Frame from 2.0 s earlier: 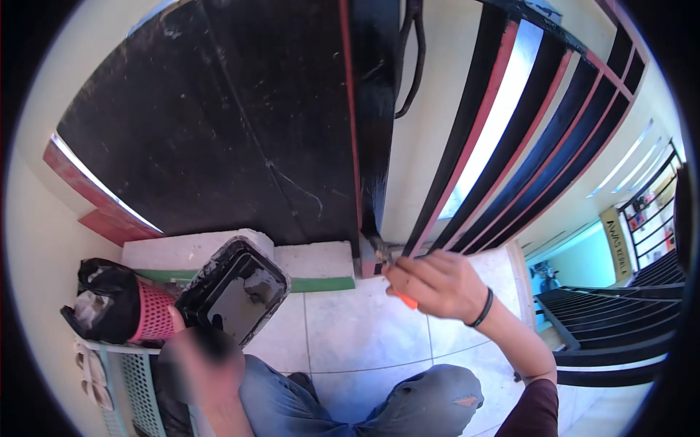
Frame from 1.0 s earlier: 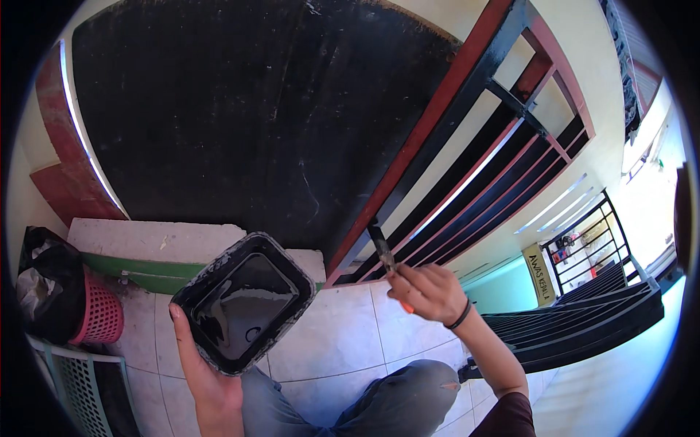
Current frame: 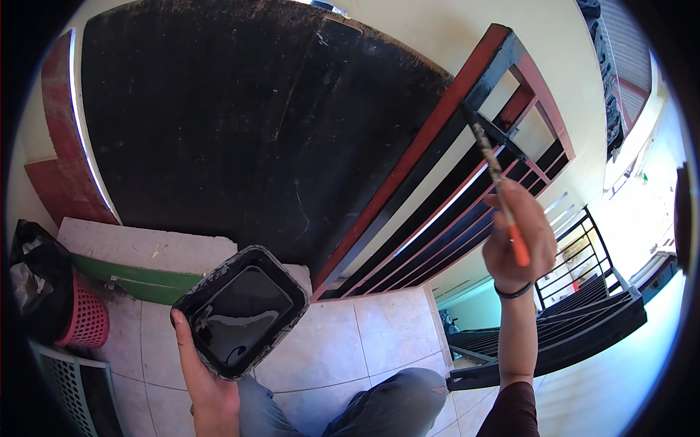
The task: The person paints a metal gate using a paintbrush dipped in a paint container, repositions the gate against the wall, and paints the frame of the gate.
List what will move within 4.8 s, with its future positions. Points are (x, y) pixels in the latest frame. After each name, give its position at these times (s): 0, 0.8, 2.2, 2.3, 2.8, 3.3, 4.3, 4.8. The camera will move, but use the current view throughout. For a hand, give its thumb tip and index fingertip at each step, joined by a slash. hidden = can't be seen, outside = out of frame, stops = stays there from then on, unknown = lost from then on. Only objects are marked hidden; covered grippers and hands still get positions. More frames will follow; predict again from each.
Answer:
orange-handled paintbrush: (495, 177) (415, 218) outside outside outside outside outside outside
black plastic paint container: (241, 311) (242, 306) (252, 300) stops
left hand: (171, 314)/(198, 291) (179, 307)/(210, 290) (196, 301)/(222, 290) unknown
right hand: (476, 207)/(494, 191) (421, 236)/(420, 220) outside/(522, 1) outside outside outside outside outside

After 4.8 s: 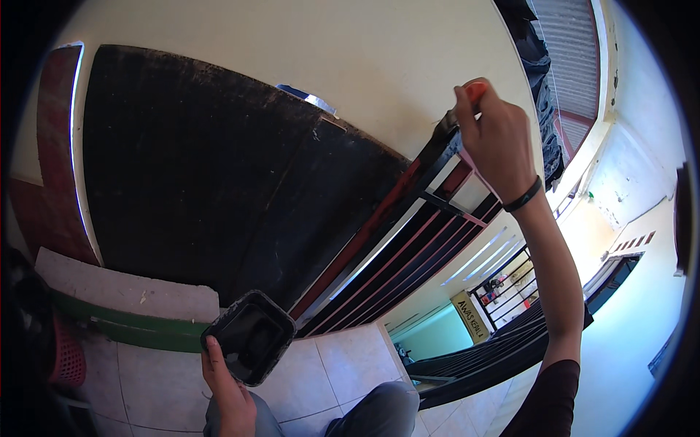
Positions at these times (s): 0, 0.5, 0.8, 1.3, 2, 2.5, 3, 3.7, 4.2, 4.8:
orange-handled paintbrush: (455, 115) (400, 196) (448, 149) (420, 143) (377, 219) (380, 228) (404, 189) (450, 203) (478, 211) (517, 163)
right hand: (453, 97)/(467, 107) (405, 208)/(408, 196) (450, 135)/(460, 139) (421, 121)/(438, 133) (376, 232)/(381, 225) (378, 245)/(380, 237) (405, 181)/(413, 182) (447, 221)/(458, 199) (464, 234)/(484, 217) (516, 175)/(520, 160)

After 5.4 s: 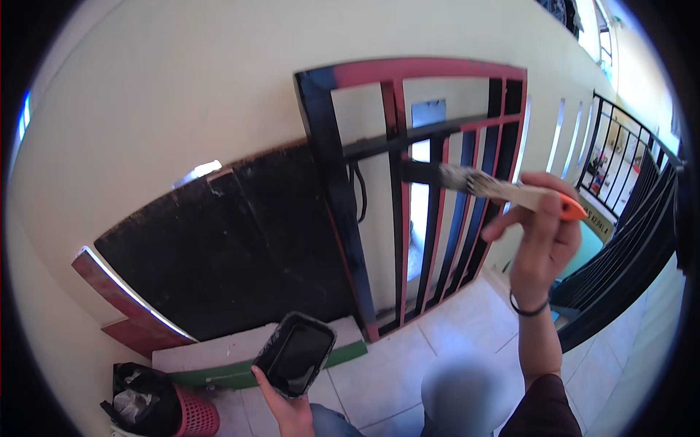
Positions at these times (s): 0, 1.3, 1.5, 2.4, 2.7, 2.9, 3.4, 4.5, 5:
orange-handled paintbrush: (492, 188) (414, 346) (408, 350) (439, 361) (442, 361) (445, 359) (447, 356) (405, 309) (395, 295)
black plastic paint container: (295, 354) (399, 365) (395, 368) (406, 376) (407, 376) (407, 375) hidden (358, 343) (302, 356)
left hand: (252, 370)/(270, 355) (364, 375)/(379, 365) (359, 379)/(375, 368) (369, 387)/(384, 376) stops
right hand: (549, 201)/(523, 176) (420, 345)/(417, 338) (414, 350)/(411, 343) (448, 359)/(446, 356) (446, 361)/(444, 355) (450, 357)/(447, 354) (451, 355)/(449, 351) (440, 281)/(419, 295) (424, 281)/(408, 288)

